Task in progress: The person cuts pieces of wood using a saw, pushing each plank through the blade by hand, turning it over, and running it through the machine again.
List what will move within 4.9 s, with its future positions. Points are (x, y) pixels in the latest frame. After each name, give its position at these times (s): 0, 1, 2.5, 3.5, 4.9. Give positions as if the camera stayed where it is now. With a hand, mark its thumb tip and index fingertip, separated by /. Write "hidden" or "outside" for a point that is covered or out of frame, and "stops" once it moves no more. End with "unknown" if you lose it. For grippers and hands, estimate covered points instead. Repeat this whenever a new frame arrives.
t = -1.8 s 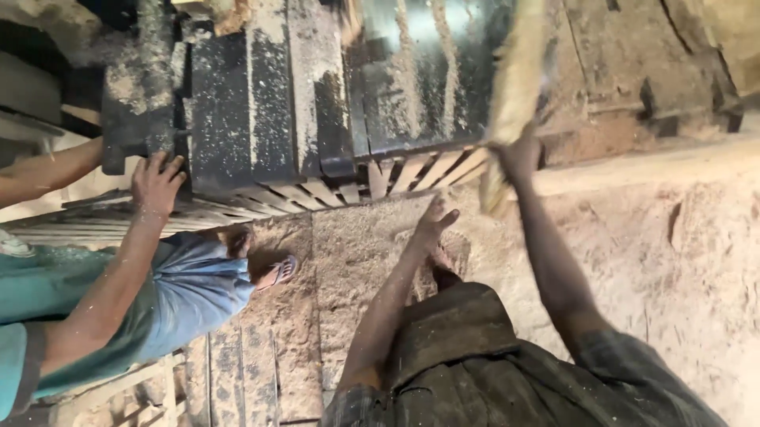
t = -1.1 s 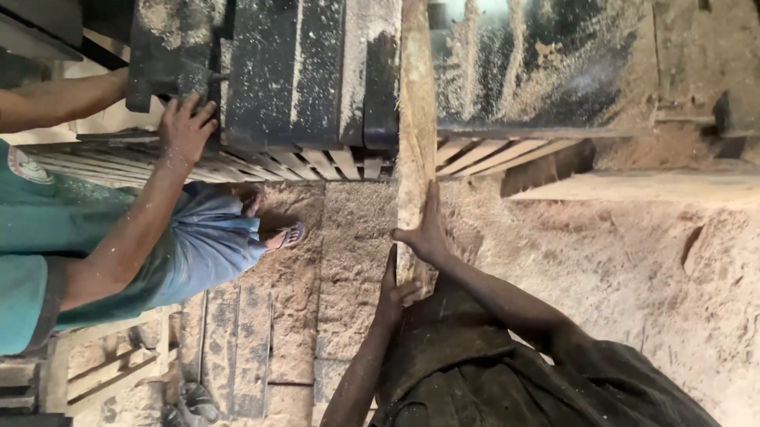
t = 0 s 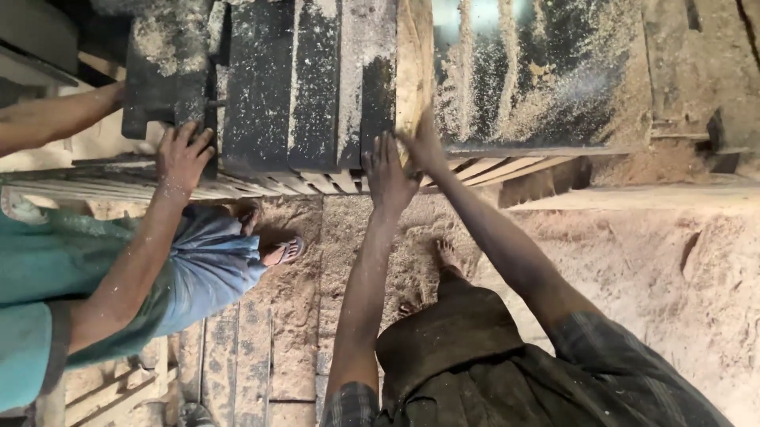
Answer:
curved bark-edged wooden plank: (413, 65) (487, 51) hidden (616, 115) (603, 73)
yellowish wooden plank: hidden hidden (510, 263) (406, 205) (398, 138)
left hand: (419, 167)/(389, 136) (435, 106)/(388, 73) (467, 413)/(457, 375) (414, 358)/(396, 329) (391, 223)/(372, 196)
right hand: (394, 131)/(430, 103) (536, 112)/(568, 80) (473, 304)/(518, 265) (384, 222)/(428, 182) (578, 150)/(618, 115)

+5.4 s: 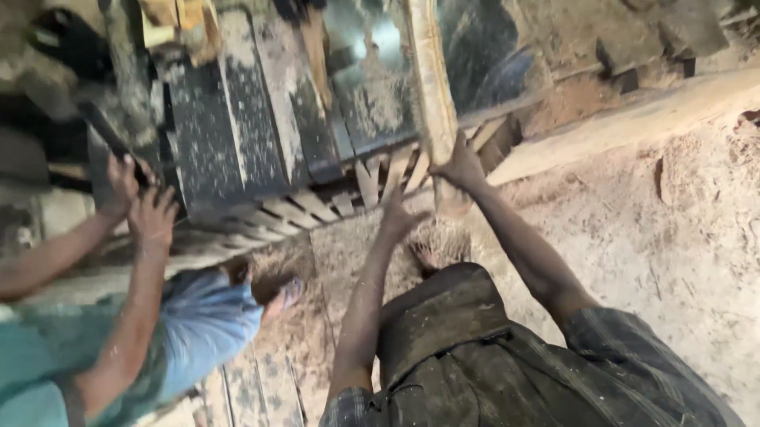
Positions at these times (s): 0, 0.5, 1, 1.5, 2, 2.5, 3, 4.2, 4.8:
curved bark-edged wooden plank: (432, 95) (382, 190) (367, 167) (361, 142) (355, 124) (348, 102) (349, 83) (342, 49) hidden
yellowish wooden plank: (315, 57) (315, 57) (315, 57) (315, 57) (315, 57) (315, 57) (315, 57) (315, 57) (438, 87)
left hand: (432, 210)/(397, 170) (440, 327)/(417, 286) (424, 307)/(397, 264) (416, 293)/(394, 251) (402, 264)/(371, 220) (397, 239)/(372, 203) (389, 205)/(368, 176) (366, 125)/(346, 96) (438, 214)/(409, 172)
right hand: (432, 171)/(461, 132) (406, 292)/(427, 232) (391, 270)/(412, 211) (386, 257)/(408, 198) (373, 227)/(399, 174) (369, 197)/(392, 147) (366, 168)/(389, 131) (426, 37)/outside (440, 167)/(477, 128)

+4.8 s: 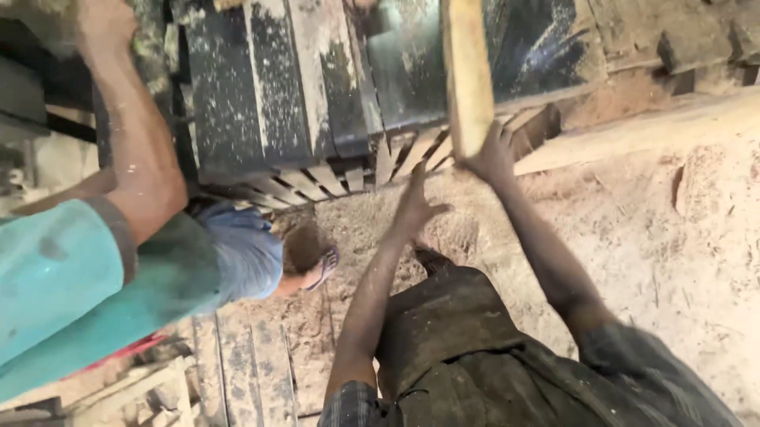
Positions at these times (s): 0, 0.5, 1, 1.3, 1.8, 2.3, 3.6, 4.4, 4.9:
curved bark-edged wooden plank: hidden hidden (493, 38) (493, 38) (493, 38) (493, 38) (449, 157) (381, 157) (364, 100)
yellowish wooden plank: (468, 74) (387, 141) (383, 112) (384, 101) (374, 68) (372, 30) hidden outside outside
left hand: (451, 207)/(425, 160) (438, 288)/(402, 238) (426, 267)/(393, 216) (421, 254)/(390, 212) (409, 212)/(380, 174) (401, 158)/(373, 114) (460, 283)/(450, 258) (423, 286)/(395, 251) (410, 233)/(362, 192)
right hand: (456, 157)/(498, 119) (412, 277)/(442, 215) (397, 254)/(430, 194) (395, 244)/(428, 185) (384, 204)/(418, 147) (374, 138)/(410, 88) (432, 233)/(465, 184) (381, 247)/(411, 192) (366, 189)/(395, 148)

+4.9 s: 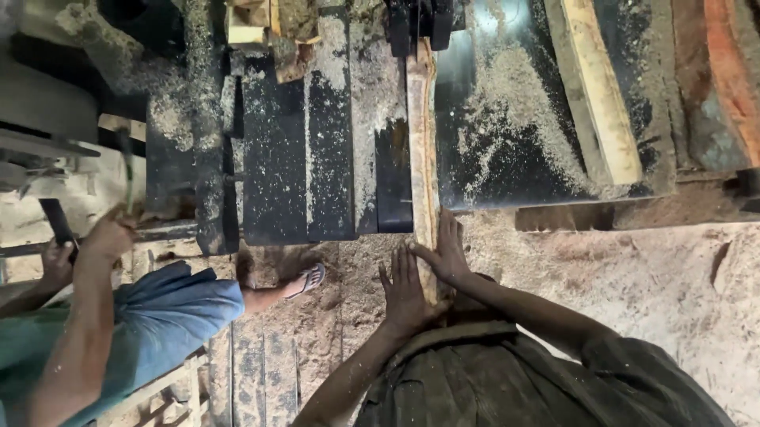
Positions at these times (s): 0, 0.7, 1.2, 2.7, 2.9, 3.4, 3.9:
curved bark-edged wooden plank: (424, 166) (422, 120) (423, 127) (662, 75) stops
yellowish wooden plank: (596, 89) (596, 89) (596, 89) (449, 249) (433, 236) (433, 171) (434, 142)
left hand: (452, 297)/(407, 250) (445, 219)/(404, 167) (417, 234)/(411, 209) (475, 378)/(445, 328) (461, 348)/(430, 312) (440, 311)/(425, 278) (443, 270)/(422, 233)
right hand: (412, 247)/(445, 206) (408, 157)/(439, 127) (414, 224)/(438, 192) (448, 360)/(486, 300) (429, 327)/(468, 267) (420, 295)/(461, 239) (416, 246)/(457, 192)

